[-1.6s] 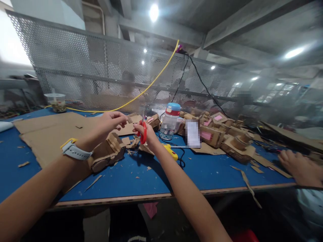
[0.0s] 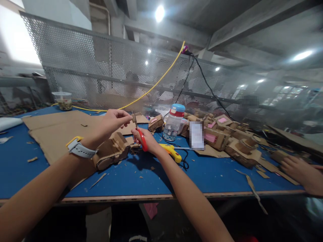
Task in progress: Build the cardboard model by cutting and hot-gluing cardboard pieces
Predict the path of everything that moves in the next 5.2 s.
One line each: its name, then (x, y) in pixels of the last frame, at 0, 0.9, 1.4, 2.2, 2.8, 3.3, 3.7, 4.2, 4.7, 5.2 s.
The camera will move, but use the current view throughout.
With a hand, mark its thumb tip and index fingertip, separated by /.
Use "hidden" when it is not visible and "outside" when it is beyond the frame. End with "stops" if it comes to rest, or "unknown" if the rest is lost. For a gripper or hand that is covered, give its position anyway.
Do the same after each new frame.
red-handled scissors: (139, 133) (138, 133) (137, 133) (138, 133) (137, 134) (136, 133) (134, 135) (143, 129) (146, 127) (149, 127)
small cardboard piece: (133, 118) (132, 118) (132, 117) (131, 116) (134, 116) (132, 113) (133, 115) (132, 118) (137, 125) (140, 124)
left hand: (133, 119)/(131, 122) (131, 119)/(129, 123) (131, 119)/(129, 123) (132, 118)/(130, 117) (135, 117)/(133, 117) (133, 118)/(128, 113) (131, 114)/(131, 113) (131, 118)/(130, 115) (137, 128)/(137, 125) (138, 129)/(140, 126)
right hand: (128, 128)/(134, 138) (128, 129)/(136, 140) (126, 130)/(136, 140) (127, 130)/(133, 138) (126, 129)/(133, 140) (128, 129)/(132, 140) (121, 135)/(132, 138) (129, 129)/(138, 128) (132, 126)/(141, 126) (137, 123)/(144, 124)

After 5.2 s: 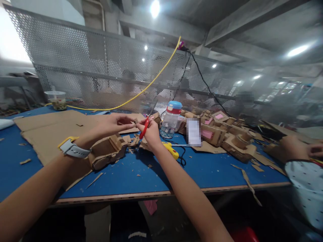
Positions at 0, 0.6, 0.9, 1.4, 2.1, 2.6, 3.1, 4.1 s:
red-handled scissors: (146, 125) (146, 123) (128, 135) (127, 132) (138, 127) stops
small cardboard piece: (136, 122) (131, 116) (102, 131) (110, 138) (108, 122) (131, 148) (131, 144) (131, 142)
cardboard camera model: (107, 153) (107, 153) (107, 150) (108, 154) (122, 153) (127, 147) stops
left hand: (135, 128)/(136, 124) (129, 120)/(129, 119) (101, 133)/(99, 134) (112, 140)/(108, 139) (111, 127)/(107, 125) (128, 153)/(135, 152) (132, 152)/(134, 151) (128, 146)/(129, 146)
right hand: (133, 122)/(141, 122) (130, 122)/(139, 123) (114, 146)/(125, 138) (118, 142)/(126, 135) (122, 132)/(134, 130) stops

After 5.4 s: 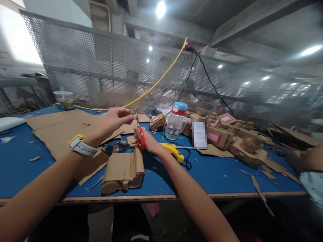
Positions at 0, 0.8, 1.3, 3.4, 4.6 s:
red-handled scissors: (140, 132) (140, 134) (139, 133) (140, 143) (141, 140)
small cardboard piece: (135, 116) (131, 113) (132, 117) (126, 168) (132, 162)
cardboard camera model: (124, 171) (124, 171) (124, 171) (127, 170) (131, 162)
left hand: (137, 118)/(135, 117) (132, 115)/(132, 115) (133, 118)/(133, 120) (113, 183)/(123, 172) (122, 175)/(132, 168)
right hand: (132, 125)/(134, 137) (129, 129)/(135, 139) (130, 128)/(136, 139) (131, 163)/(133, 148) (131, 155)/(135, 148)

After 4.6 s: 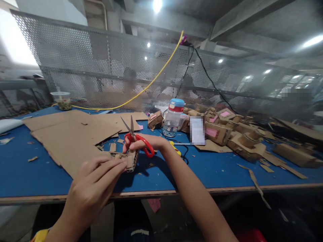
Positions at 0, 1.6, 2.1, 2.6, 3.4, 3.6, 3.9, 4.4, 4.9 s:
red-handled scissors: (136, 138) (134, 141) (129, 141) (127, 138) (138, 130) stops
small cardboard piece: (126, 159) (127, 171) (110, 151) (91, 127) (133, 115) stops
cardboard camera model: (126, 160) (121, 166) (115, 162) (108, 155) (114, 155) stops
left hand: (117, 172)/(126, 165) (124, 173)/(126, 174) unknown
right hand: (125, 152)/(130, 146) (127, 161)/(127, 146) (123, 163)/(124, 143) (110, 150)/(122, 134) (127, 124)/(130, 134) (127, 124)/(130, 134) (127, 122)/(131, 135) (128, 123)/(132, 136) (126, 125)/(133, 136)

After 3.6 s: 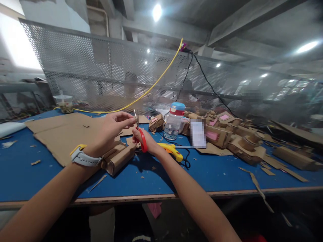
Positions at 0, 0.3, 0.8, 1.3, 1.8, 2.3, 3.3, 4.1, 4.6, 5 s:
left hand: (138, 119)/(134, 118) (138, 120)/(134, 120) (137, 120)/(134, 119) (137, 119)/(134, 119) (137, 119)/(133, 119) (137, 121)/(131, 115) (136, 121)/(132, 120) (131, 118)/(127, 116) (135, 122)/(133, 120) (135, 122)/(133, 120)

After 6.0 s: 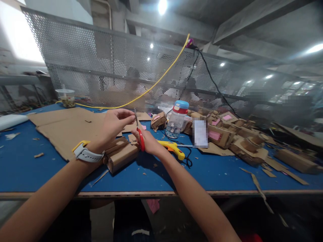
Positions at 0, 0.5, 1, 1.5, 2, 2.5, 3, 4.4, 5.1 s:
red-handled scissors: (139, 132) (140, 132) (140, 132) (140, 132) (141, 131) (145, 129) (141, 131) (149, 126) (149, 124)
small cardboard piece: (135, 117) (135, 116) (135, 115) (136, 116) (138, 117) (143, 114) (139, 117) (140, 121) (143, 125)
left hand: (138, 118)/(136, 115) (139, 117)/(135, 114) (136, 116)/(135, 114) (137, 117)/(137, 115) (139, 119)/(137, 116) (144, 116)/(143, 114) (138, 119)/(139, 118) (138, 120)/(140, 120) (144, 126)/(140, 128)
right hand: (129, 129)/(135, 139) (129, 126)/(135, 136) (129, 128)/(136, 137) (130, 126)/(134, 137) (131, 126)/(135, 136) (136, 118)/(137, 132) (131, 125)/(135, 136) (135, 125)/(145, 124) (137, 125)/(146, 123)

